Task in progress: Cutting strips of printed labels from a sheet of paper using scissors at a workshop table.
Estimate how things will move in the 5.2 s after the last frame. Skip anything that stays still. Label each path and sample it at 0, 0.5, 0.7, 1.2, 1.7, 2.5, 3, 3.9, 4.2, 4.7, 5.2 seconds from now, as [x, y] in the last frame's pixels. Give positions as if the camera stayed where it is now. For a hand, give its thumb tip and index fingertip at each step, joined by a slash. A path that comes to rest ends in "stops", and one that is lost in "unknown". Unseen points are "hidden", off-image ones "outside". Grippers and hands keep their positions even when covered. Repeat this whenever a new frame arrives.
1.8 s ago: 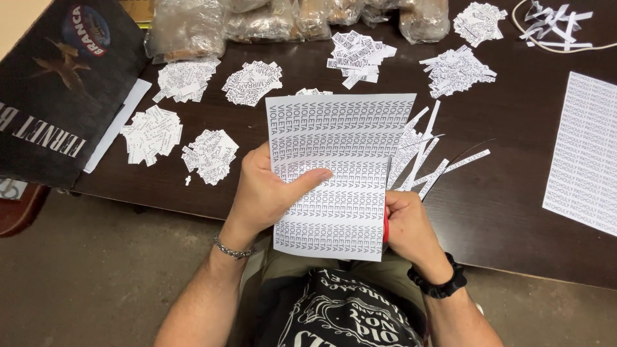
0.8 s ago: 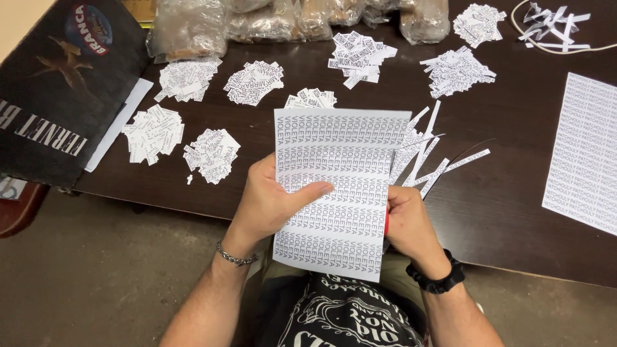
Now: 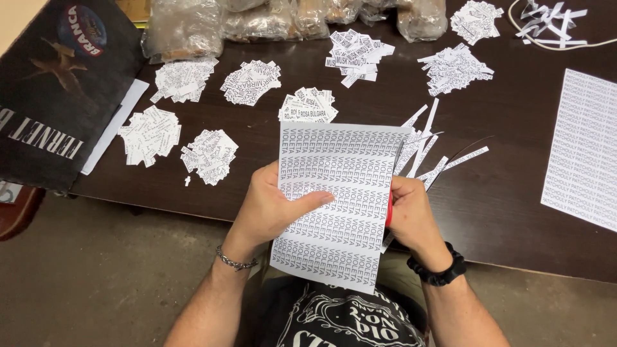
paper sheet printed with VIOLETA labels: [334, 202] [334, 203] [335, 206] [292, 130] [299, 124] [299, 126] [303, 126] [318, 139] [321, 143] [323, 152] [322, 156]
red-handled scissors: [391, 193] [392, 189] [394, 183] [407, 192] [366, 232] [365, 227] [365, 226] [372, 227] [375, 225] stops
left hand: [332, 194]/[321, 176] [334, 195]/[321, 176] [335, 198]/[322, 179] [295, 131]/[269, 120] [295, 129]/[274, 100] [296, 131]/[273, 120] [299, 133]/[276, 103] [313, 145]/[296, 114] [317, 148]/[298, 118] [318, 157]/[304, 126] [316, 160]/[301, 130]
right hand: [347, 200]/[356, 192] [350, 199]/[357, 190] [349, 188]/[362, 189] [379, 212]/[375, 211] [340, 253]/[342, 251] [339, 245]/[343, 248] [337, 243]/[341, 250] [340, 235]/[345, 247] [342, 234]/[345, 239] [343, 232]/[336, 230] [346, 232]/[341, 240]

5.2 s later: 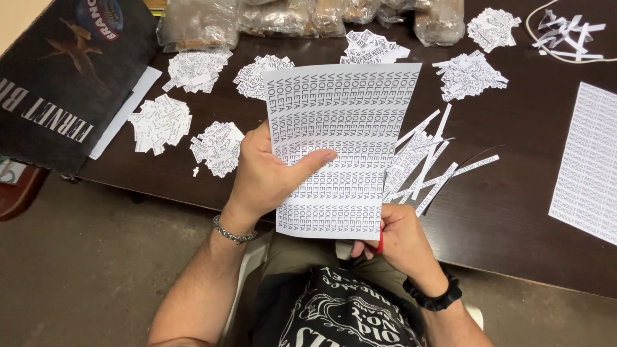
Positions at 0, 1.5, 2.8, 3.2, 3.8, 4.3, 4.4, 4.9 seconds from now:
paper sheet printed with VIOLETA labels: [336, 152] [337, 174] [342, 197] [341, 204] [341, 204] [315, 104] [317, 94] [332, 111]
red-handled scissors: [382, 223] [386, 215] [396, 196] [399, 191] [400, 185] [406, 203] [392, 222] [380, 222]
left hand: [330, 156]/[316, 125] [335, 171]/[321, 151] [342, 188]/[330, 167] [343, 195]/[333, 174] [345, 198]/[333, 179] [314, 114]/[296, 82] [318, 103]/[303, 89] [333, 118]/[314, 96]
right hand: [353, 231]/[347, 239] [341, 216]/[348, 209] [346, 198]/[360, 200] [348, 194]/[363, 190] [357, 173]/[364, 179] [379, 222]/[373, 222] [367, 249]/[362, 241] [353, 243]/[354, 238]

